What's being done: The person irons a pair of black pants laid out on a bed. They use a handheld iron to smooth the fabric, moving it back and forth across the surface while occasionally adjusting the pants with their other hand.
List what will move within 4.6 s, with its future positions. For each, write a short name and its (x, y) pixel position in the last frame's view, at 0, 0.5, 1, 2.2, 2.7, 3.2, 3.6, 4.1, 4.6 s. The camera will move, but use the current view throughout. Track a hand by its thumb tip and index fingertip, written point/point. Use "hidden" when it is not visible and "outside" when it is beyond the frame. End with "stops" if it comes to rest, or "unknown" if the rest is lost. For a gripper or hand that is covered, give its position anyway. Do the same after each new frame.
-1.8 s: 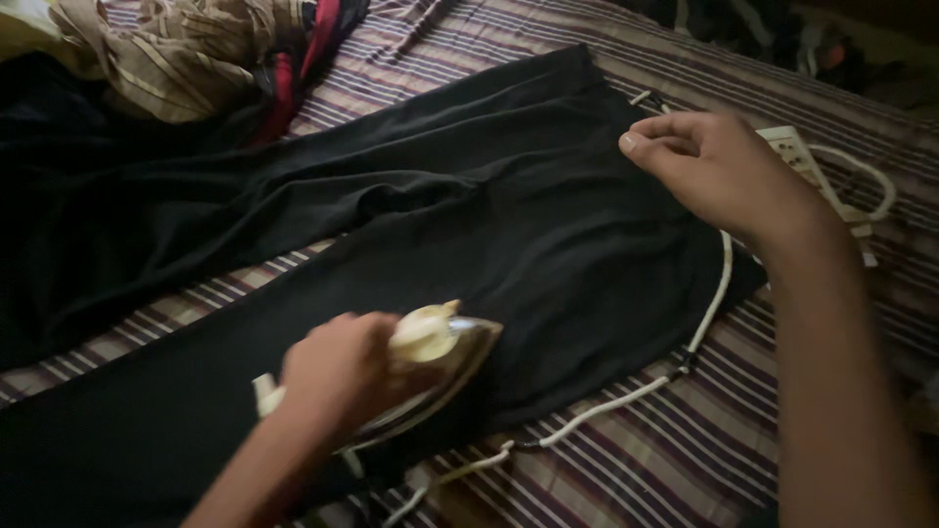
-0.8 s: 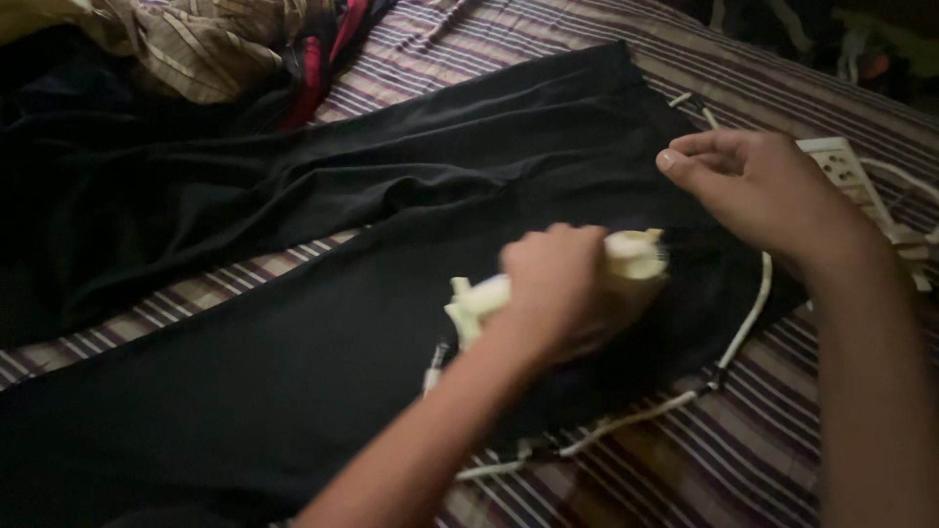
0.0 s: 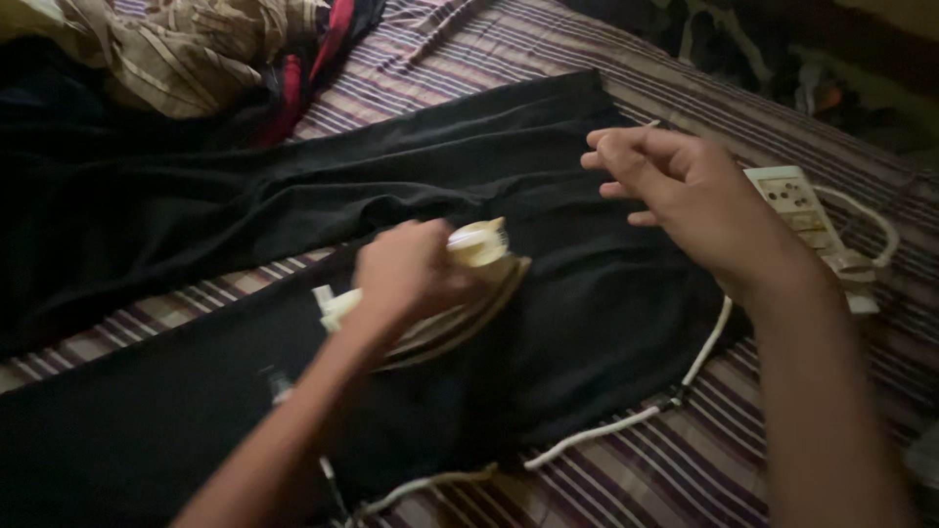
cream-colored clothes iron: (431, 296) (511, 266) (50, 447) (10, 432) (96, 428) (300, 368) (465, 293) (534, 263) (503, 347)
left hand: (476, 287)/(441, 261) (561, 240)/(533, 209) (83, 415)/(45, 425) (65, 374)/(13, 391) (146, 394)/(108, 387) (335, 360)/(316, 342) (514, 294)/(482, 263) (580, 260)/(551, 230) (551, 360)/(517, 326)
right hand: (610, 147)/(597, 147) (659, 118)/(635, 113) (643, 121)/(620, 116) (632, 126)/(614, 125) (628, 129)/(610, 123) (638, 120)/(616, 114) (653, 116)/(632, 112) stops

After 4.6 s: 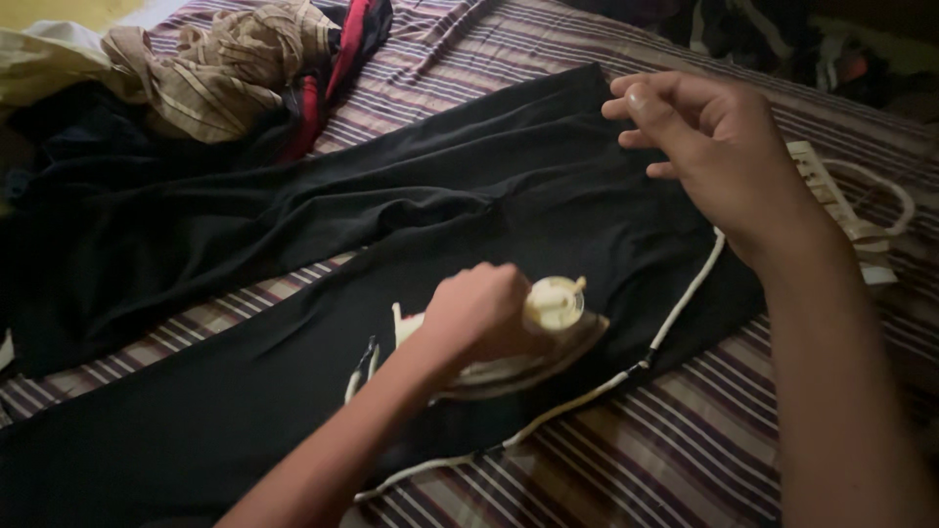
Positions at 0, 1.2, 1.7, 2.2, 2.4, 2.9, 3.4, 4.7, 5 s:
cream-colored clothes iron: (503, 340) (155, 404) (145, 409) (158, 405) (165, 407) (198, 404) (275, 420) (432, 381) (511, 249)
left hand: (552, 351)/(517, 318) (197, 350)/(132, 388) (183, 354)/(128, 389) (206, 358)/(159, 374) (211, 365)/(161, 371) (219, 375)/(185, 372) (313, 415)/(281, 403) (482, 383)/(448, 358) (558, 240)/(526, 216)
right hand: (635, 95)/(615, 92) (614, 107)/(598, 98) (602, 102)/(585, 99) (601, 108)/(588, 99) (597, 112)/(584, 103) (599, 118)/(586, 108) (609, 114)/(596, 104) (640, 93)/(617, 85) (684, 63)/(649, 50)

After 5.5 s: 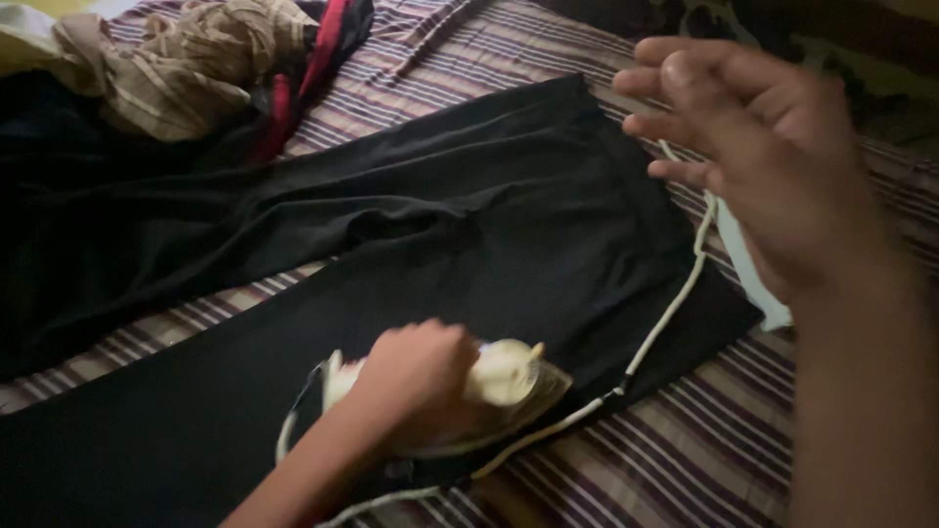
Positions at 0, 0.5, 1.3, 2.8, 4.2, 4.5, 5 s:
cream-colored clothes iron: (450, 396) (551, 311) (449, 404) (461, 325) (347, 415) (460, 283) (393, 402)
left hand: (503, 419)/(454, 389) (603, 287)/(573, 276) (520, 398)/(472, 377) (506, 311)/(470, 281) (414, 389)/(396, 315) (532, 232)/(503, 187) (459, 372)/(444, 305)
right hand: (676, 67)/(640, 56) (697, 51)/(659, 41) (797, 33)/(718, 39) (577, 239)/(604, 173) (582, 199)/(590, 164) (571, 211)/(582, 170) (567, 202)/(576, 168)

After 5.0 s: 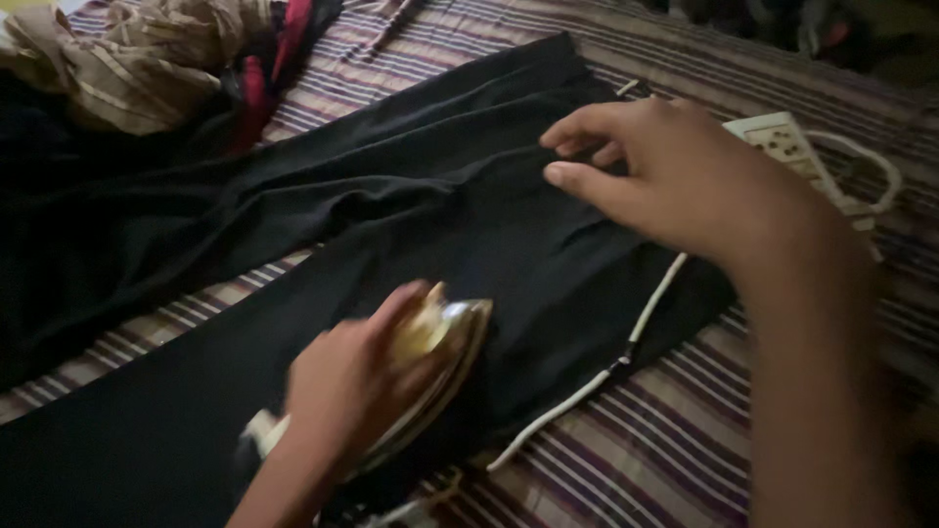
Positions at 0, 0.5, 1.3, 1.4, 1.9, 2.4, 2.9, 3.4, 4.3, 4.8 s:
cream-colored clothes iron: (381, 387) (542, 329) (493, 406) (557, 362) (490, 405) (516, 383) (508, 384) (403, 429) (378, 423) (483, 229)
left hand: (447, 355)/(431, 288) (632, 307)/(606, 263) (577, 400)/(560, 321) (646, 338)/(629, 276) (578, 410)/(562, 328) (595, 387)/(583, 308) (590, 391)/(582, 310) (485, 417)/(467, 344) (448, 394)/(424, 321) (555, 174)/(528, 137)
right hand: (550, 176)/(558, 141) (546, 174)/(549, 140) (559, 170)/(563, 137) (559, 173)/(563, 140) (572, 165)/(575, 132) (559, 175)/(564, 140) (569, 173)/(573, 137) (556, 177)/(561, 142) (563, 168)/(566, 134) (565, 168)/(565, 137)

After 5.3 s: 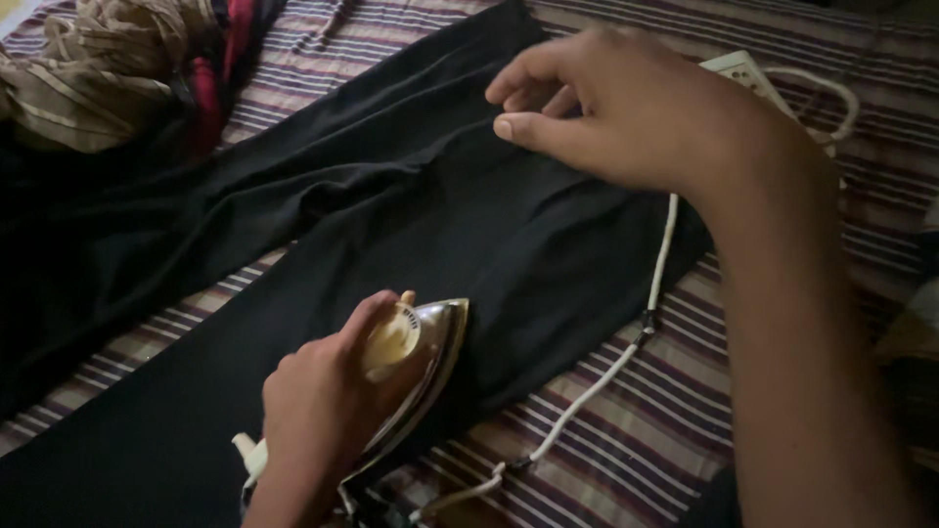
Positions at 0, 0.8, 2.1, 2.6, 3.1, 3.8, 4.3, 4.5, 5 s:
cream-colored clothes iron: (367, 389) (378, 279) (265, 323) (119, 439) (459, 296) (96, 435) (397, 276) (454, 228) (273, 319)
left hand: (437, 343)/(402, 286) (434, 241)/(410, 185) (311, 282)/(258, 268) (161, 376)/(105, 416) (524, 261)/(481, 260) (150, 348)/(73, 382) (464, 227)/(403, 223) (520, 185)/(472, 182) (335, 274)/(274, 270)
right hand: (505, 128)/(505, 90) (522, 131)/(523, 92) (514, 153)/(514, 98) (465, 156)/(470, 108) (500, 163)/(505, 113) (464, 148)/(468, 89) (480, 148)/(488, 92) (488, 143)/(496, 88) (472, 157)/(481, 99)

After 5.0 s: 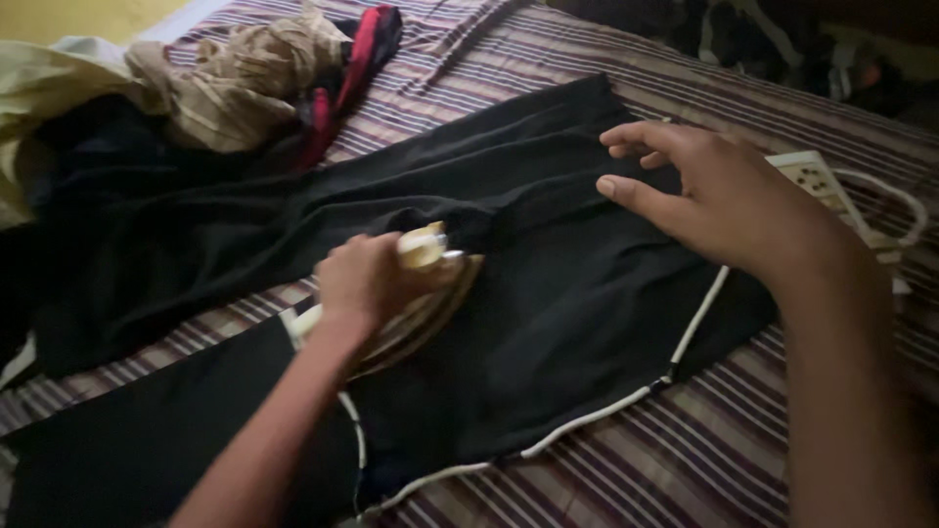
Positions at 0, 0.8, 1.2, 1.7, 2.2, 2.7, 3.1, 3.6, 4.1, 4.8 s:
cream-colored clothes iron: (390, 305) (124, 432) (323, 333) (578, 268) (402, 375) (102, 452) (149, 438) (422, 366) (549, 243) (425, 362)
left hand: (450, 276)/(396, 264) (165, 370)/(105, 392) (373, 299)/(323, 297) (634, 230)/(609, 215) (451, 367)/(411, 333) (152, 385)/(62, 428) (205, 398)/(165, 383) (479, 347)/(430, 332) (622, 215)/(573, 201) (483, 340)/(441, 328)
right hand: (611, 194)/(622, 144) (579, 206)/(589, 149) (564, 214)/(580, 158) (600, 211)/(610, 162) (601, 213)/(610, 159) (574, 219)/(587, 166) (570, 218)/(579, 162) (580, 208)/(591, 154) (600, 183)/(618, 135) (618, 192)/(633, 146)

